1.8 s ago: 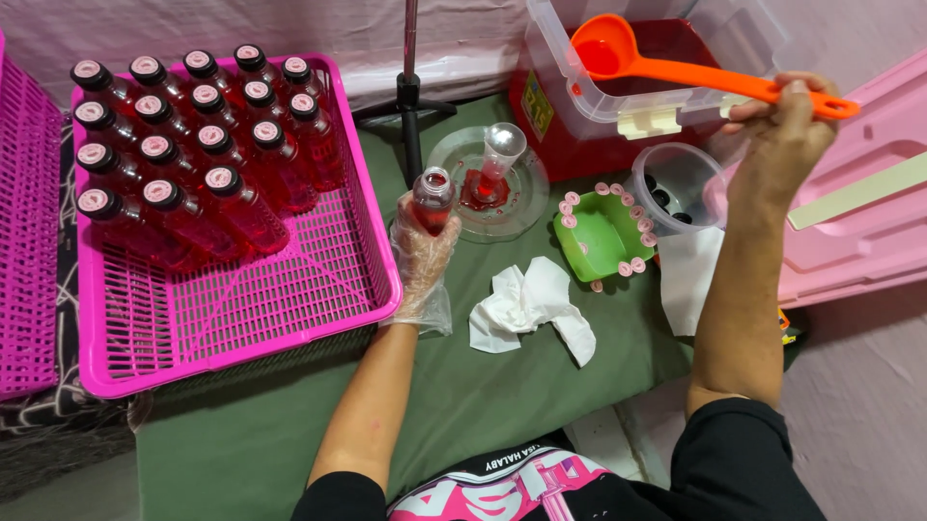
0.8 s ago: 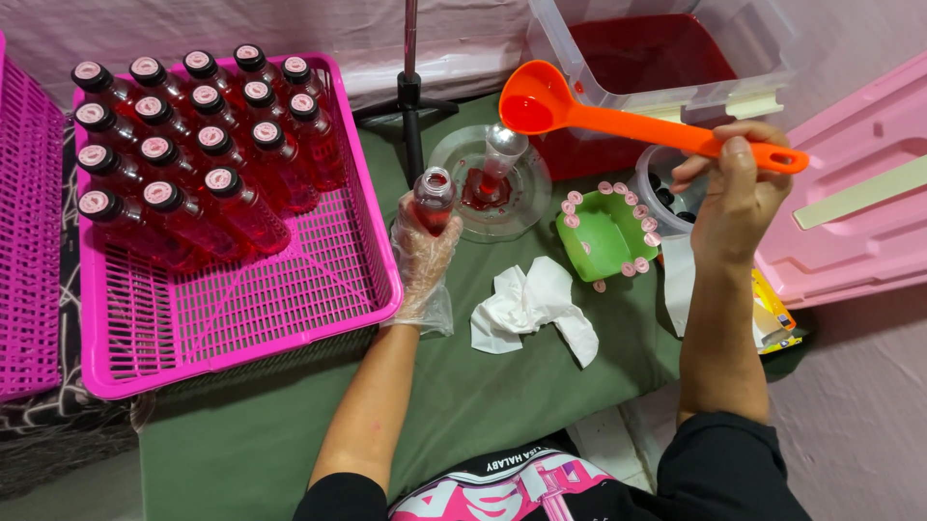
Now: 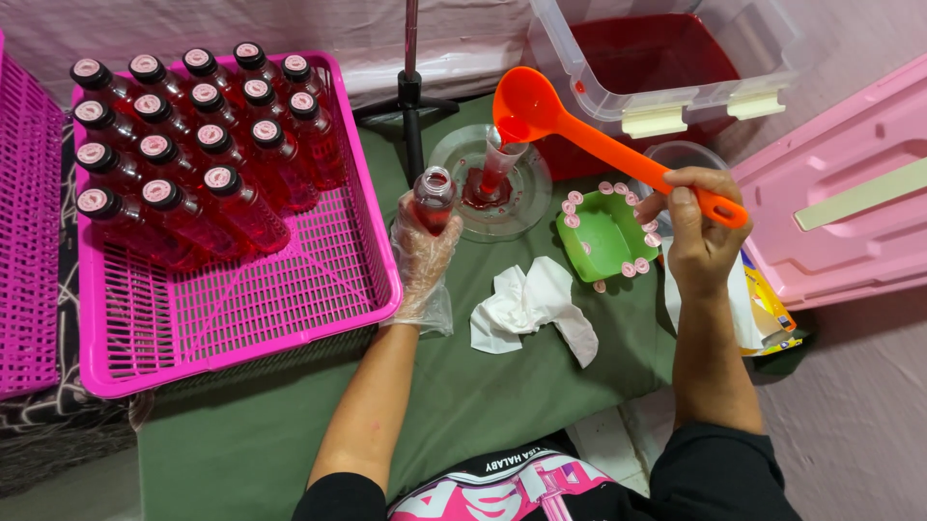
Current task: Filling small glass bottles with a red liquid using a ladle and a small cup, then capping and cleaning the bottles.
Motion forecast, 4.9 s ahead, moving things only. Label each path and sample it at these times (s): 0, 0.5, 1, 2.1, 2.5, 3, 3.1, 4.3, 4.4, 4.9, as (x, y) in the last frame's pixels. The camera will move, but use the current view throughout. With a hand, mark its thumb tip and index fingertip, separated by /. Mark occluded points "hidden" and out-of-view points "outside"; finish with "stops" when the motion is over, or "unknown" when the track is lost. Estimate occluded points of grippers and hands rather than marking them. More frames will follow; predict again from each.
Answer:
orange plastic ladle: (601, 145) (644, 111) (647, 69) (611, 70) stops
small clear measuring cup: (500, 158) (500, 158) (500, 158) (500, 158) (495, 153) (466, 156) stops
right hand: (680, 189)/(668, 179) (761, 135)/(748, 134) (707, 80)/(706, 80) (504, 176)/(541, 121) (479, 170)/(499, 127) (468, 181)/(456, 130) stops

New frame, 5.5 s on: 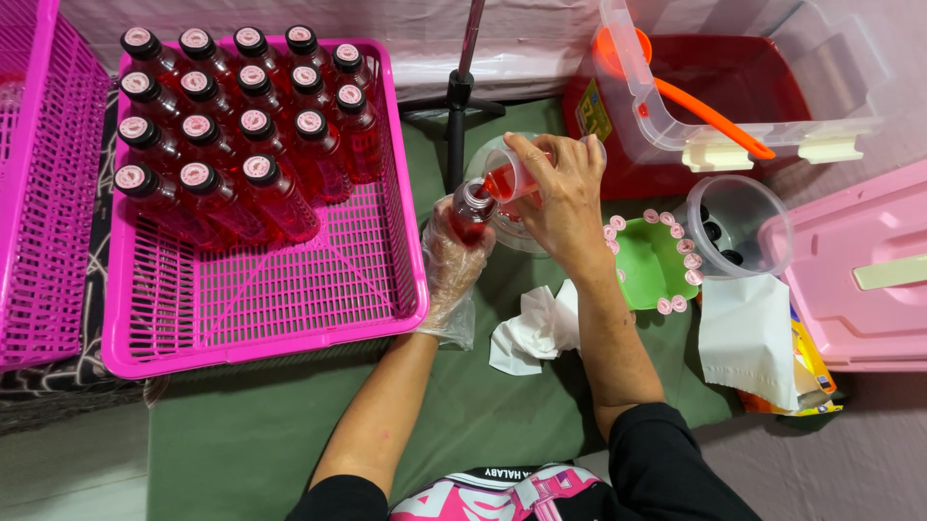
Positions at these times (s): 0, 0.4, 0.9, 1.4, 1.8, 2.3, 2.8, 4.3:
small clear measuring cup: (507, 175) (507, 174) (508, 173) (509, 174) (522, 168) (534, 171) stops
right hand: (511, 193)/(509, 138) (510, 190)/(509, 139) (512, 190)/(509, 139) (515, 193)/(511, 135) (513, 200)/(523, 145) (537, 205)/(573, 139) (712, 219)/(719, 201) (512, 210)/(523, 188)

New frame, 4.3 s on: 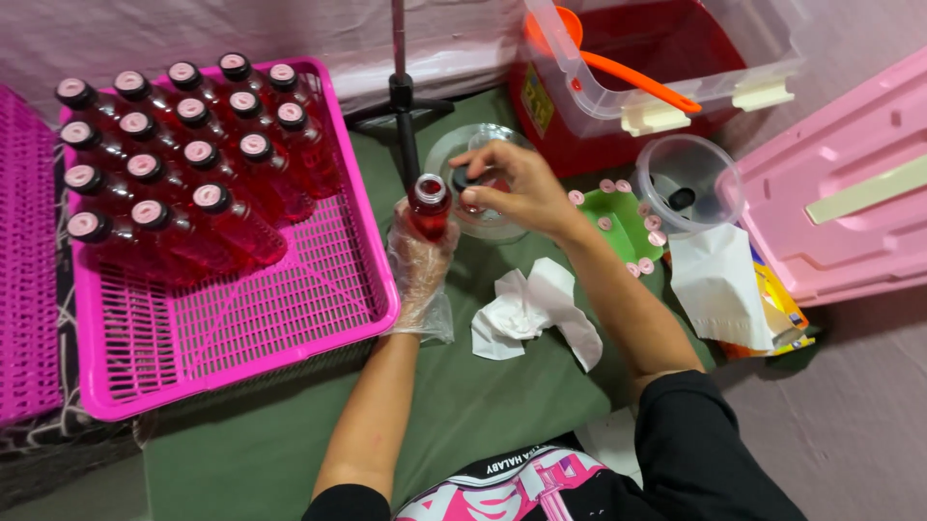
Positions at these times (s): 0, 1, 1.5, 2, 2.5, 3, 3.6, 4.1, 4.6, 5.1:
black bottle cap: (462, 179) (430, 185) (428, 183) (426, 194) (424, 194) (430, 187) stops
right hand: (463, 199)/(470, 176) (420, 208)/(426, 177) (419, 206)/(408, 174) (431, 206)/(422, 189) (427, 206)/(419, 186) (423, 206)/(420, 177) (426, 205)/(424, 169) (437, 201)/(416, 187) (440, 202)/(427, 164) (609, 204)/(609, 201)

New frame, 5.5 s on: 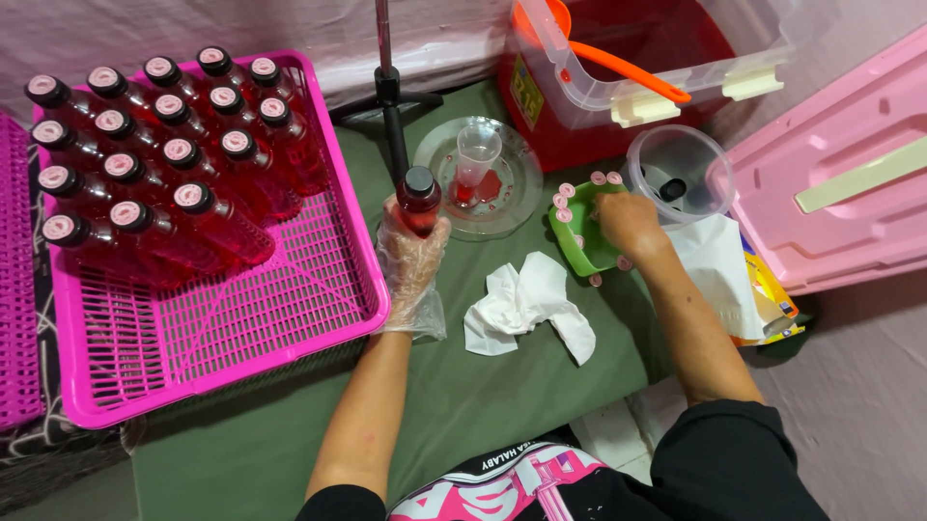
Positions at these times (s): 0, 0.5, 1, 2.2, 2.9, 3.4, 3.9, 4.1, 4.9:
small bottle of red liquid: (419, 205) (418, 205) (417, 208) (479, 226) (486, 244) (368, 195) (416, 235) (379, 220) (467, 250)
black bottle cap: (419, 179) (420, 180) (417, 181) (489, 186) (498, 188) (351, 152) (412, 185) (353, 161) (477, 201)
crumpled white tissue: (526, 305) (526, 305) (501, 303) (483, 160) (466, 234) (377, 234) (537, 197) (528, 189) (511, 145)
left hand: (439, 215)/(407, 193) (437, 217)/(407, 195) (440, 217)/(408, 198) (397, 248)/(371, 228) (405, 280)/(389, 256) (475, 267)/(460, 238) (463, 293)/(453, 273) (436, 271)/(420, 243) (490, 315)/(474, 290)
right hand: (603, 214)/(604, 215) (604, 214)/(602, 208) (505, 325)/(486, 291) (513, 161)/(482, 172) (472, 243)/(455, 199) (394, 239)/(403, 151) (592, 134)/(515, 104) (574, 121)/(515, 98) (520, 149)/(523, 104)

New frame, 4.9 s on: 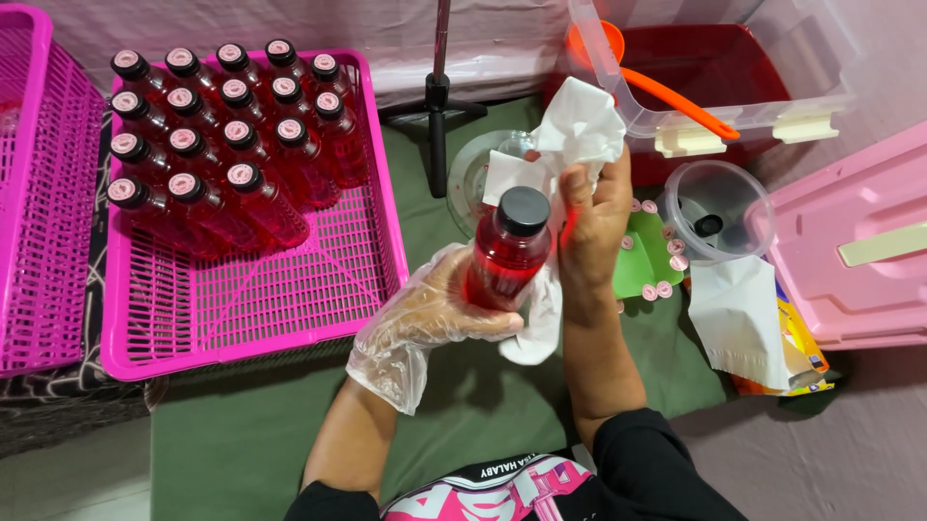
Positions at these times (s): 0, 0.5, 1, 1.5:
small bottle of red liquid: (507, 256) (435, 252) (448, 273) (431, 237)
black bottle cap: (523, 210) (420, 201) (445, 230) (421, 185)
crumpled white tissue: (565, 159) (625, 150) (523, 271) (626, 269)
left hand: (522, 323)/(509, 297) (485, 323)/(499, 256) (480, 345)/(505, 267) (470, 305)/(474, 231)
right hand: (576, 164)/(582, 121) (692, 141)/(688, 115) (519, 276)/(536, 260) (596, 281)/(601, 260)

